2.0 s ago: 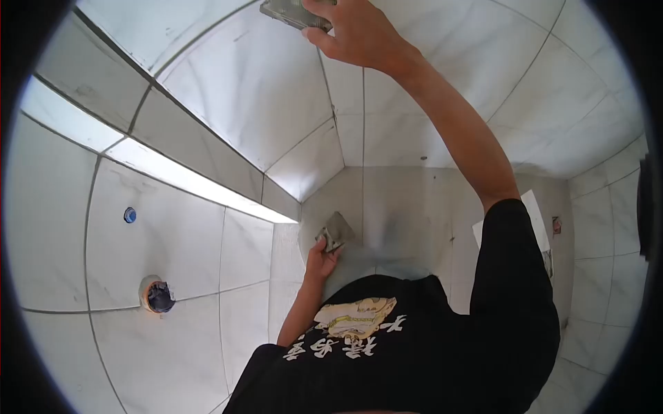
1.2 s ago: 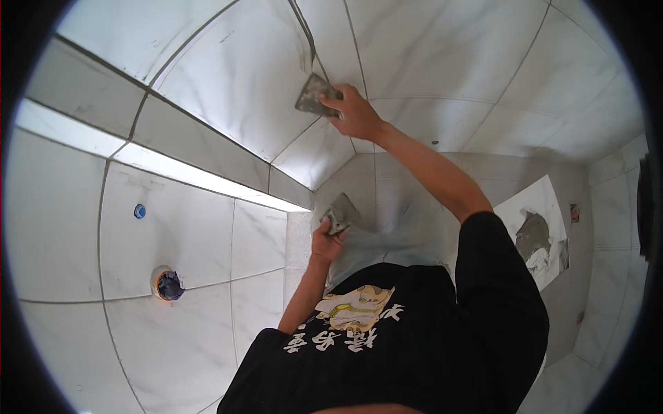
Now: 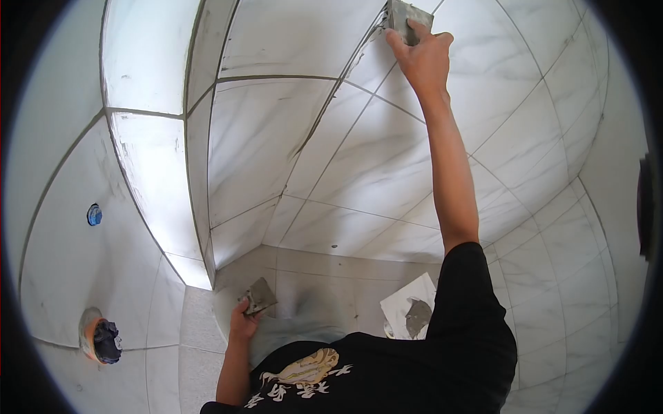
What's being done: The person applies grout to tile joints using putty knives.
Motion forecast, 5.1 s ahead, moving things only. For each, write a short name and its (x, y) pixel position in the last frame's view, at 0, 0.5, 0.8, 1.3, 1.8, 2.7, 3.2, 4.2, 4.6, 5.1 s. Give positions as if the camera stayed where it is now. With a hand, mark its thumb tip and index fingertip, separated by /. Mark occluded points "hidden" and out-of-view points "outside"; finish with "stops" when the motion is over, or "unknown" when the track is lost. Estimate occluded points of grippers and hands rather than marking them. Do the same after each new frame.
grout-covered gray rectangular scraper: (408, 21) (387, 45) (369, 81) (340, 133) (312, 200) (415, 147) outside (400, 12) (368, 50) (410, 27)
grout-covered putty knife with yellow edge: (258, 296) (256, 296) (257, 296) (257, 297) (268, 275) (283, 239) (270, 296) stops
left hand: (245, 298)/(251, 294) (243, 300)/(249, 296) (244, 300)/(251, 296) (245, 300)/(252, 295) (253, 279)/(259, 273) (266, 241)/(274, 232) (257, 298)/(263, 294) stops
right hand: (386, 36)/(415, 25) (368, 63)/(394, 51) (349, 102)/(371, 85) (324, 154)/(341, 136) (316, 216)/(322, 194) (413, 176)/(427, 151) outside (407, 13)/(402, 12) (374, 63)/(379, 53) (426, 25)/(415, 38)

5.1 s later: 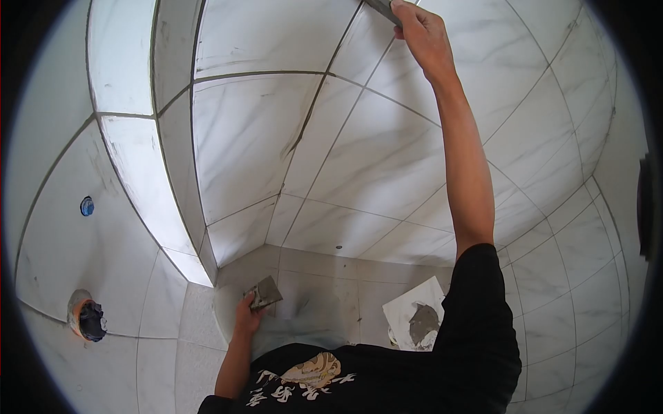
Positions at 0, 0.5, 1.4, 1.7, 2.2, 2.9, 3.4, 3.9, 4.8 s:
grout-covered gray rectangular scraper: (384, 9) (380, 13) (373, 18) (334, 57) (318, 105) (301, 141) (295, 182) (332, 108) (357, 97)
right hand: (400, 5)/(393, 20) outside/(393, 13) (370, 20)/(370, 22) (338, 75)/(347, 60) (324, 124)/(331, 105) (303, 165)/(309, 144) (300, 201)/(303, 185) (337, 134)/(344, 115) (338, 111)/(356, 99)

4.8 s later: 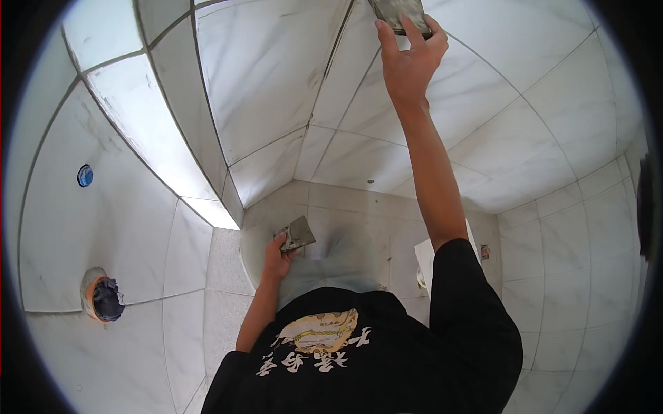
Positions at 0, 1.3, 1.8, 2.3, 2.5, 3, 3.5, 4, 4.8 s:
grout-covered gray rectangular scraper: (400, 14) (409, 180) (359, 228) (374, 224) (381, 225) (383, 224) (378, 221) (398, 203) (368, 244)
grout-covered putty knife with yellow edge: (296, 235) (299, 240) (316, 229) (344, 198) (363, 216) (326, 217) (333, 220) (316, 215) (314, 207)
left hand: (281, 234)/(289, 232) (284, 240)/(292, 237) (299, 230)/(310, 224) (327, 210)/(323, 189) (355, 236)/(357, 213) (317, 231)/(327, 214) (321, 219)/(333, 213) (297, 219)/(306, 211) (299, 215)/(300, 204)
right hand: (377, 29)/(398, 18) (420, 200)/(408, 181) (371, 248)/(364, 224) (396, 225)/(371, 219) (399, 222)/(378, 218) (403, 218)/(377, 222) (397, 248)/(380, 213) (425, 208)/(391, 197) (389, 227)/(358, 244)

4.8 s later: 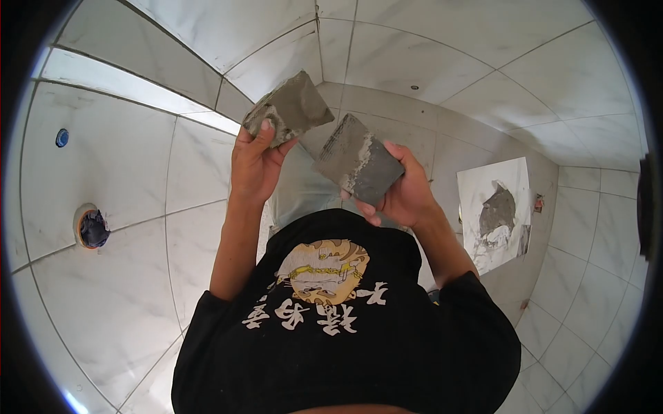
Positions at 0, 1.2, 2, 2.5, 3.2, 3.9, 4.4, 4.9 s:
grout-covered gray rectangular scraper: (358, 159) (357, 101) (324, 90) (320, 84) (324, 87) (324, 92) (321, 84) (319, 75)
grout-covered putty knife with yellow edge: (289, 109) (285, 93) (280, 136) stops
left hand: (266, 119)/(273, 105) (267, 96)/(278, 90) (270, 138)/(281, 131) (271, 138)/(281, 131) (269, 140)/(280, 134) stops
right hand: (392, 140)/(345, 158) (374, 89)/(356, 102) (334, 85)/(322, 88) (329, 74)/(320, 78) (334, 83)/(324, 85) (334, 87)/(323, 89) (329, 76)/(319, 78) (328, 67)/(318, 70)

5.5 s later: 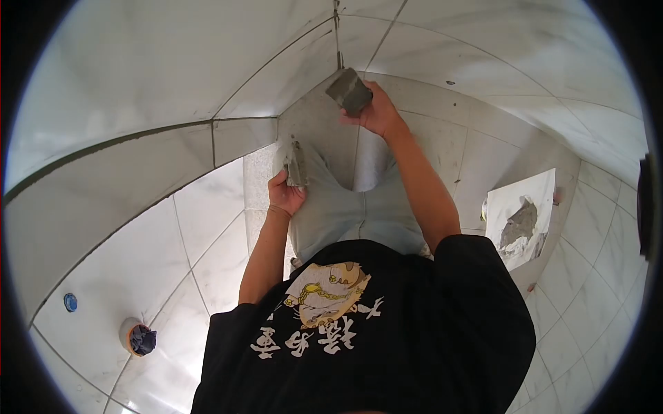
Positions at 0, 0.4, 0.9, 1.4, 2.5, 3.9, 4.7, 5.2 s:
grout-covered gray rectangular scraper: (349, 92) (343, 84) (337, 79) (336, 75) (374, 112) (352, 77) (353, 66) (370, 192)
grout-covered putty knife with yellow edge: (295, 164) (295, 164) (293, 165) (294, 163) (297, 166) (293, 165) (296, 169) (325, 169)
left hand: (280, 170)/(293, 159) (280, 170)/(294, 158) (280, 169)/(292, 159) (280, 169)/(294, 158) (286, 174)/(295, 163) (278, 171)/(290, 158) (281, 176)/(292, 164) (302, 178)/(315, 165)
right hand: (364, 82)/(347, 88) (356, 76)/(342, 75) (350, 69)/(339, 71) (349, 66)/(336, 69) (390, 114)/(376, 113) (357, 77)/(354, 76) (360, 66)/(355, 65) (386, 211)/(373, 189)

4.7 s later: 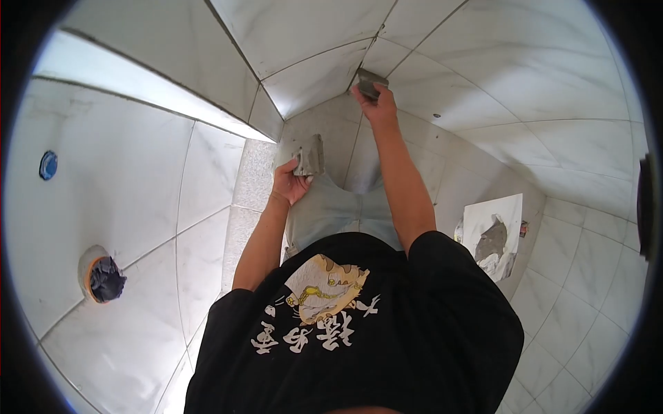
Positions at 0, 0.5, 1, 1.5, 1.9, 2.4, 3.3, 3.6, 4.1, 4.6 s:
grout-covered gray rectangular scraper: (371, 83) (396, 152) (420, 132) (413, 193) (416, 186) (443, 176) (450, 172) (469, 163) (437, 169) (450, 198)
grout-covered putty knife with yellow edge: (309, 156) (352, 143) (359, 161) (352, 143) (356, 148) (363, 164) (377, 173) (358, 159) (385, 170) (371, 160)
left hand: (294, 160)/(305, 151) (331, 146)/(343, 139) (337, 167)/(345, 151) (338, 163)/(337, 137) (339, 165)/(341, 141) (346, 177)/(345, 155) (351, 170)/(373, 162) (324, 162)/(349, 154) (361, 175)/(375, 160) (350, 158)/(354, 139)
right hand: (377, 83)/(371, 83) (405, 172)/(400, 147) (437, 153)/(429, 131) (430, 202)/(411, 193) (433, 192)/(411, 182) (456, 192)/(439, 175) (447, 198)/(443, 174) (461, 188)/(465, 165) (441, 190)/(451, 172) (474, 186)/(453, 169)

